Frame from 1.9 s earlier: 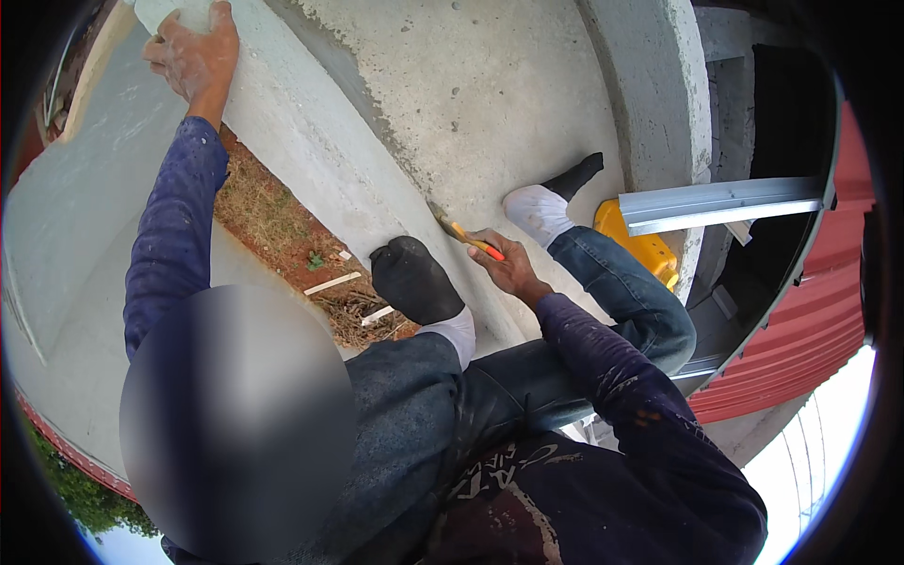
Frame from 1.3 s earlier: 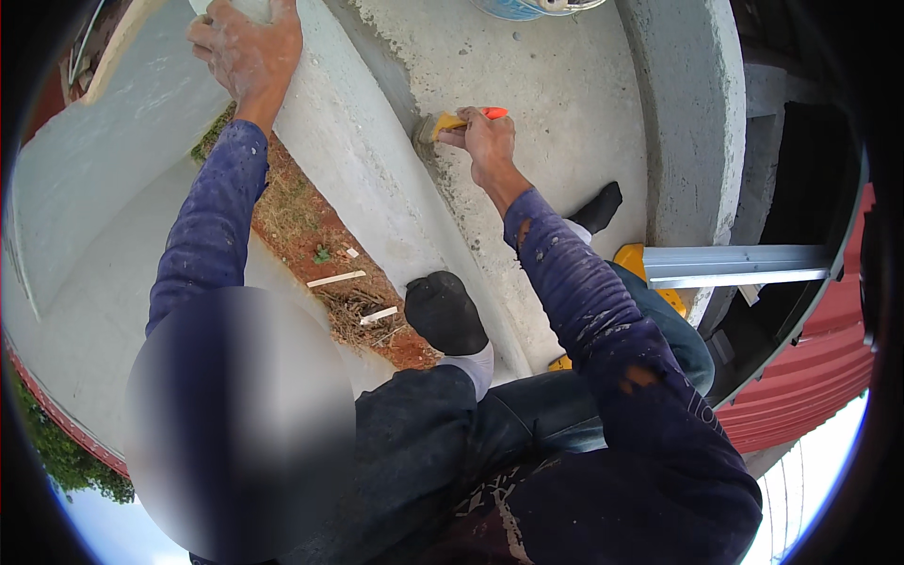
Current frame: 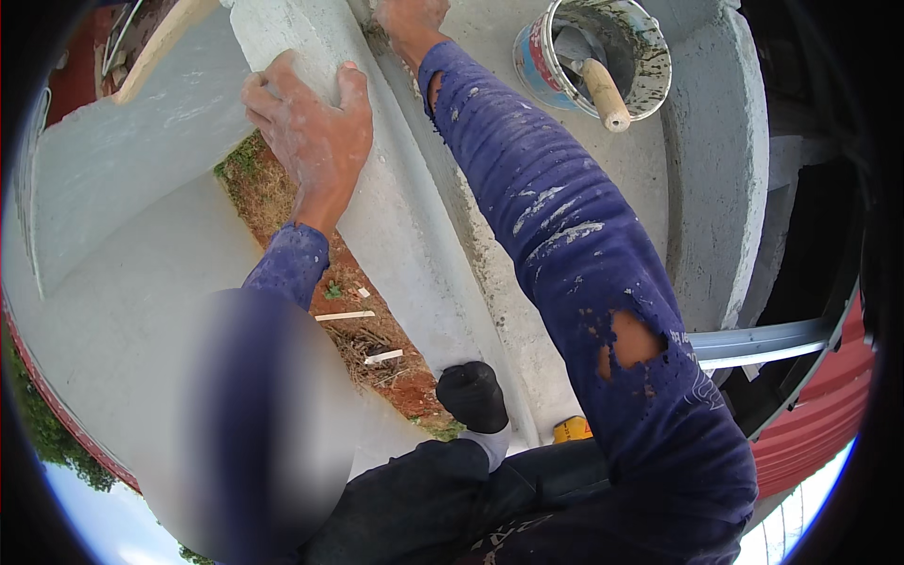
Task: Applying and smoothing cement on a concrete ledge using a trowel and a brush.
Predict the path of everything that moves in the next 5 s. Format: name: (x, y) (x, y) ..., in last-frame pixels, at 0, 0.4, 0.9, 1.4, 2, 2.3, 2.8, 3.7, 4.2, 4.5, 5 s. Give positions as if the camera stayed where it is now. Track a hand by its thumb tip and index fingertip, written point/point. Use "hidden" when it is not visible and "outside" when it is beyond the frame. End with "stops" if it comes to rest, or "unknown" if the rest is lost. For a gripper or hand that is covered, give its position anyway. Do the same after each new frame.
yellow paintbrush with orange handle tip: (379, 31) (395, 32) outside (389, 19) (460, 188) (481, 249) (506, 222) (466, 143) (444, 105) (483, 205) (521, 308)
left hand: (350, 72)/(287, 56) (353, 73)/(289, 57) (354, 75)/(291, 56) (354, 74)/(289, 59) (350, 64)/(277, 48) (347, 61)/(274, 48) (354, 74)/(287, 59) (357, 81)/(292, 55) (358, 74)/(289, 53) (350, 70)/(280, 48) (349, 99)/(292, 77)
right hand: outside/(394, 2) (401, 41)/(409, 38) outside (398, 12)/(400, 20) (466, 203)/(469, 191) (485, 267)/(488, 252) (511, 231)/(513, 219) outside (442, 103)/(448, 105) (485, 209)/(489, 206) (524, 317)/(525, 310)

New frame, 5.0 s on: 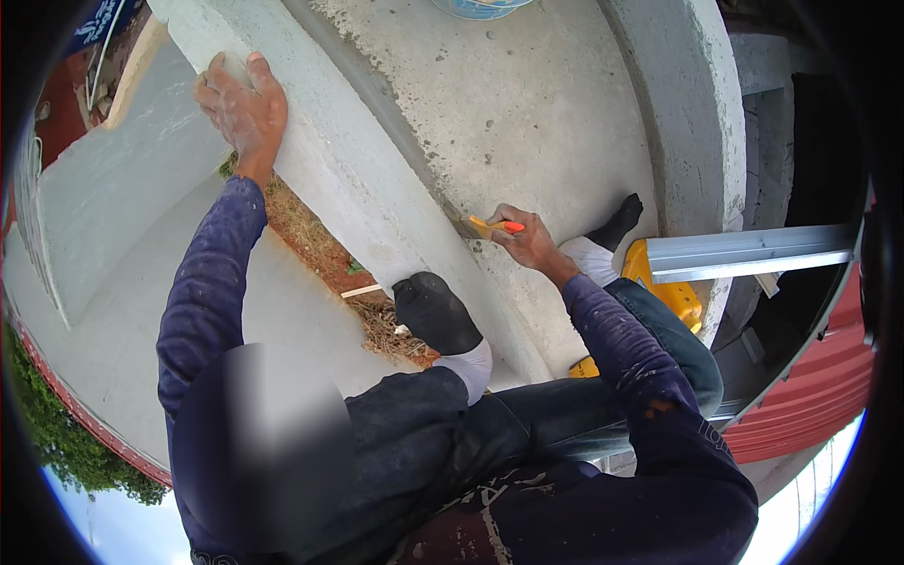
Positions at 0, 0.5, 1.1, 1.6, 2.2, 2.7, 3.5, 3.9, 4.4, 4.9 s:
yellow paintbrush with orange handle tip: (489, 226) (455, 167) (411, 97) (471, 205) (426, 124) outside (340, 19) (436, 149) (506, 270) (388, 34)
left hand: (262, 57)/(219, 56) (266, 60)/(222, 56) (262, 56)/(220, 54) (254, 55)/(213, 56) (261, 59)/(217, 58) (266, 67)/(223, 60) (266, 63)/(223, 55) (266, 62)/(224, 57) (333, 115)/(275, 104) (335, 117)/(278, 106)
right hand: (493, 234)/(494, 228) outside (419, 93)/(417, 95) (475, 214)/(473, 209) (430, 132)/(428, 123) outside (340, 18)/(343, 18) (440, 156)/(440, 152) (509, 276)/(509, 270) (360, 27)/(366, 20)

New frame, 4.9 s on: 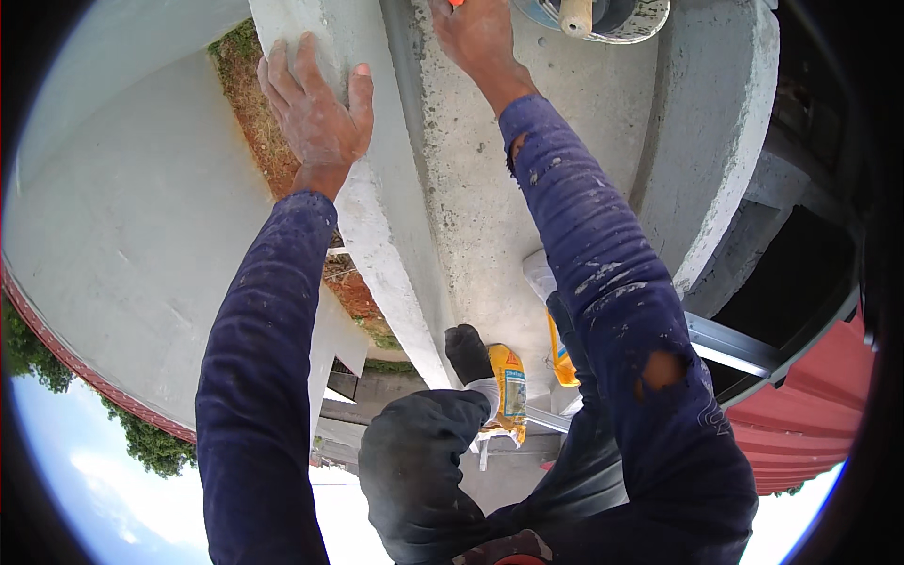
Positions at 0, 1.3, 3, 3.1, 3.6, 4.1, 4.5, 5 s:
yellow paintbrush with orange handle tip: (453, 3) (459, 45) (472, 131) (463, 82) (488, 108) (466, 304) (465, 308) (494, 291)
right hand: outside (453, 63)/(452, 54) (472, 164)/(469, 156) (468, 114)/(466, 105) (491, 147)/(487, 138) (464, 288)/(458, 282) (462, 293)/(460, 289) (499, 304)/(490, 298)

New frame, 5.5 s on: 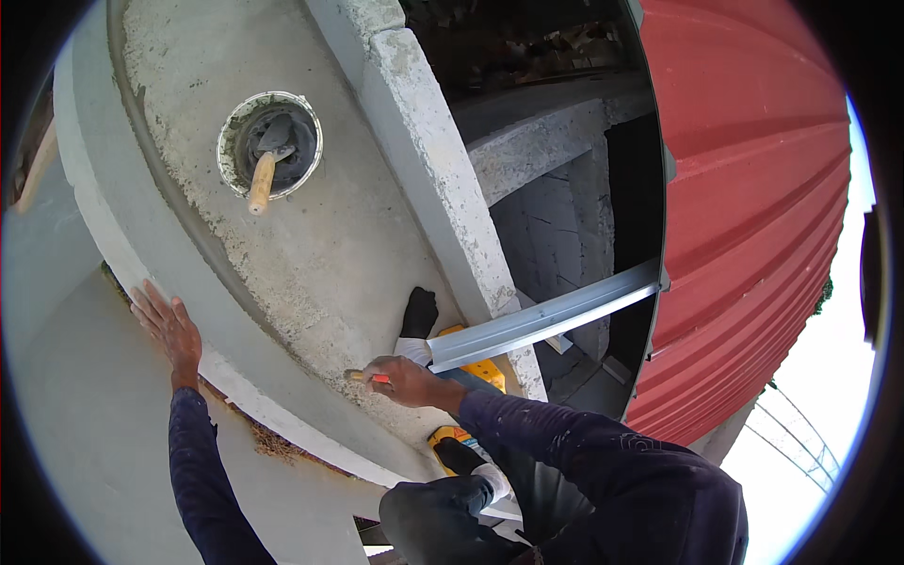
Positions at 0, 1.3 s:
yellow paintbrush with orange handle tip: (366, 377) (335, 146)
left hand: (172, 297)/(144, 280) (190, 313)/(155, 298)
right hand: (374, 393)/(375, 388) (317, 151)/(331, 147)

